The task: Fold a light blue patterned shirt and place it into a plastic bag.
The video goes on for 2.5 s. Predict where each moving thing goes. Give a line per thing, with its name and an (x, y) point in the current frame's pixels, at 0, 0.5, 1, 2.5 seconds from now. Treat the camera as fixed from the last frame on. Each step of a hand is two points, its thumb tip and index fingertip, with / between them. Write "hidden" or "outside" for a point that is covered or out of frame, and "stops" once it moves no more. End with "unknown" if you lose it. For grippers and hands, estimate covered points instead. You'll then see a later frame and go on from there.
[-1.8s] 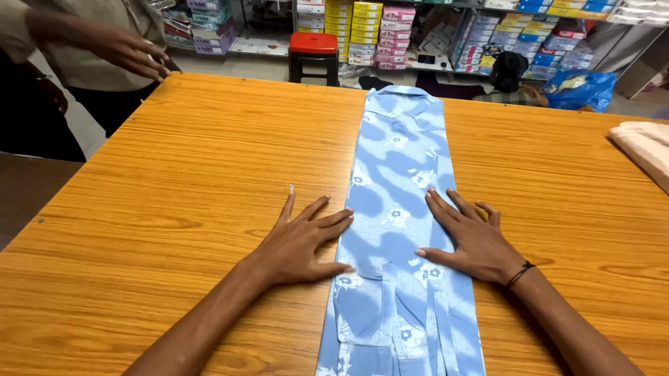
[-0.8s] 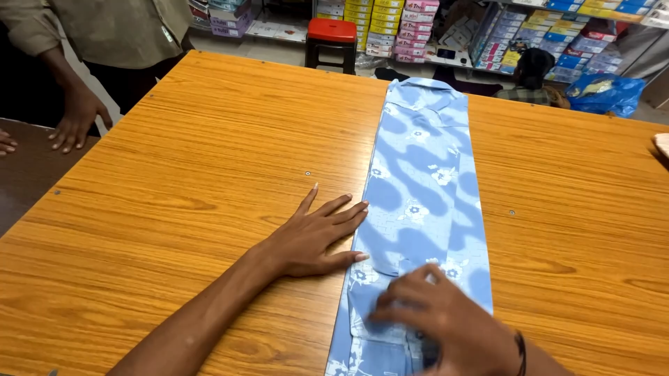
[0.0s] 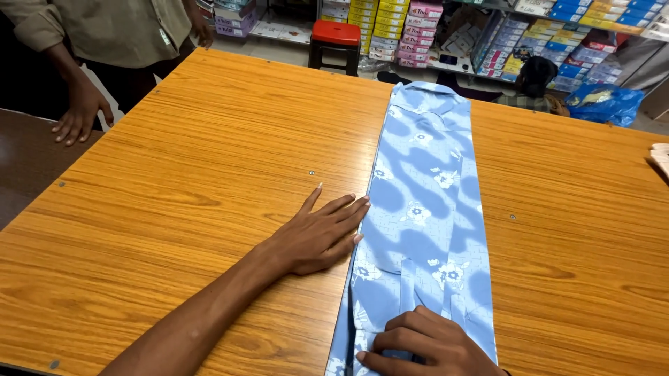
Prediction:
light blue patterned shirt: (421, 234) (419, 234) (420, 233) (420, 218)
left hand: (356, 235)/(365, 206) (345, 236)/(365, 206) (362, 252)/(364, 207) (391, 308)/(416, 280)
right hand: (376, 370)/(364, 353) outside/(359, 360) outside/(351, 375) (428, 243)/(418, 211)

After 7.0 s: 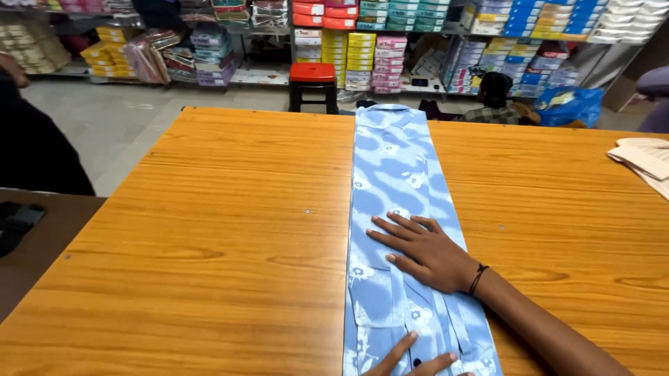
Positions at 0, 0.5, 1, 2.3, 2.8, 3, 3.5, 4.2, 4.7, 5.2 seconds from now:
light blue patterned shirt: (406, 245) (417, 272) (421, 273) (416, 235) (419, 236) stops
right hand: (391, 259)/(370, 232) (405, 292)/(382, 257) (409, 301)/(385, 261) (447, 248)/(441, 217) (449, 251)/(443, 225) (449, 255)/(445, 233) (449, 254)/(448, 234) (433, 280)/(411, 248) stops

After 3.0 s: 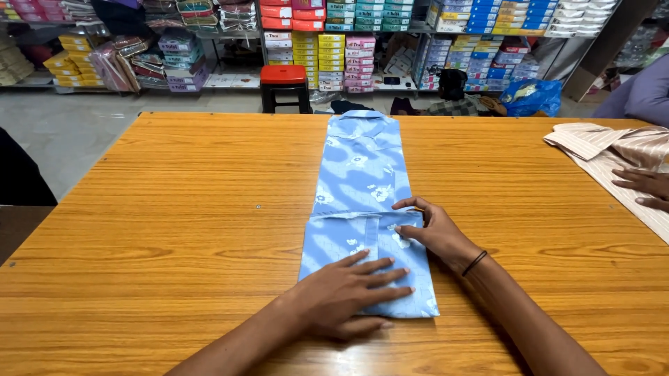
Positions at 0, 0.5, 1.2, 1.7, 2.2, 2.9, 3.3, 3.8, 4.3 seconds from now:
light blue patterned shirt: (365, 217) (366, 219) (369, 217) (369, 216) (369, 216) (369, 216) (369, 216) (367, 219) (367, 235)
left hand: (387, 327)/(411, 291) (385, 328)/(410, 292) (366, 281)/(368, 244) (322, 237)/(306, 207) (388, 334)/(413, 304) (420, 360)/(432, 320) (425, 371)/(458, 337) (359, 287)/(358, 237) (333, 272)/(344, 239)
right hand: (395, 231)/(394, 211) (393, 229)/(392, 211) (378, 253)/(360, 226) (375, 256)/(359, 225) (376, 257)/(359, 227) (374, 260)/(357, 229) (375, 258)/(359, 229) (373, 265)/(354, 235) (383, 267)/(360, 237)

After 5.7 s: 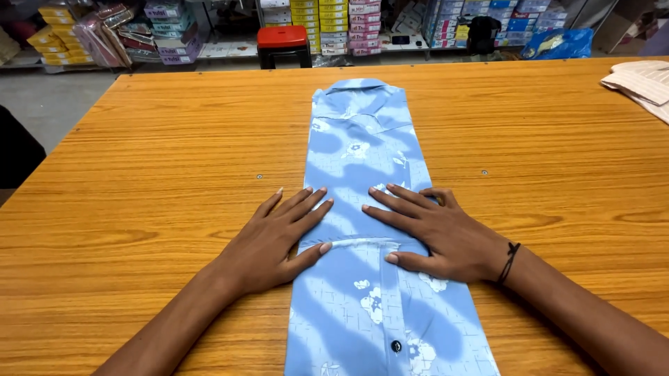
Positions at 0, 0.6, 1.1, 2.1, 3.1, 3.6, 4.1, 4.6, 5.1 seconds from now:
left hand: (327, 247)/(331, 201) (332, 260)/(336, 205) (321, 243)/(324, 198) (314, 236)/(314, 198) (290, 212)/(280, 156) (335, 265)/(350, 237) (332, 266)/(346, 247) (299, 225)/(332, 206) (337, 278)/(354, 238)
right hand: (390, 259)/(367, 206) (391, 253)/(367, 203) (416, 208)/(403, 167) (407, 220)/(391, 179) stops

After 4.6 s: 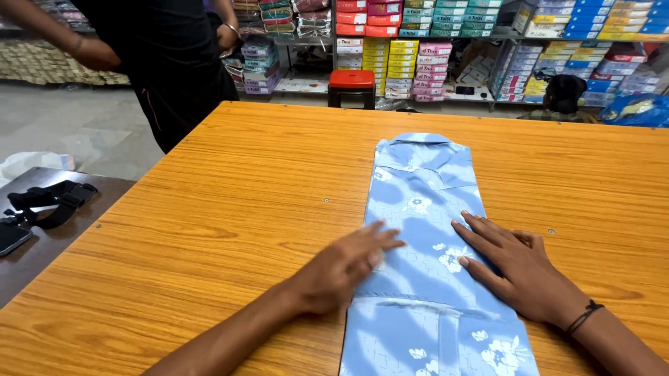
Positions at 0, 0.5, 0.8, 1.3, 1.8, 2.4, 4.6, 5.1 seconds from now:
light blue patterned shirt: (429, 261) (429, 261) (429, 261) (429, 261) (426, 262) (438, 276) (467, 331) (568, 359)
left hand: (371, 248)/(397, 237) (397, 305)/(413, 271) (397, 304)/(413, 272) (397, 305)/(414, 271) (392, 283)/(392, 246) (390, 291)/(400, 254) outside outside/(473, 369)
right hand: (466, 264)/(453, 221) (465, 264)/(452, 222) (466, 264)/(453, 222) (466, 263)/(453, 221) (464, 265)/(451, 223) (457, 279)/(435, 232) (437, 319)/(409, 278) (426, 359)/(391, 320)

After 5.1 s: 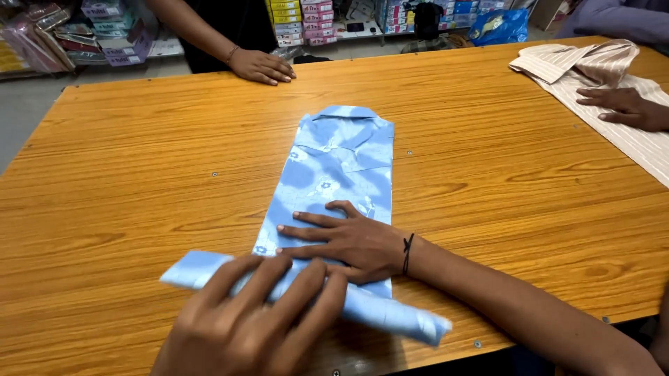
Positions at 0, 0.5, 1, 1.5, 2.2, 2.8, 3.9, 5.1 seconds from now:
light blue patterned shirt: (326, 232) (332, 223) (332, 219) (331, 216) (307, 222) (305, 221) (305, 206) (308, 194)
left hand: (318, 301)/(329, 269) (324, 202)/(348, 188) (337, 197)/(347, 192) (338, 204)/(339, 195) (264, 206)/(253, 213) (253, 209)/(241, 217) (323, 237)/(310, 180) (332, 283)/(313, 200)
right hand: (321, 276)/(286, 255) (332, 275)/(307, 258) (352, 237)/(331, 227) (353, 175)/(339, 158) (345, 192)/(341, 182) (345, 194)/(348, 176) (326, 238)/(318, 183) (335, 242)/(323, 189)

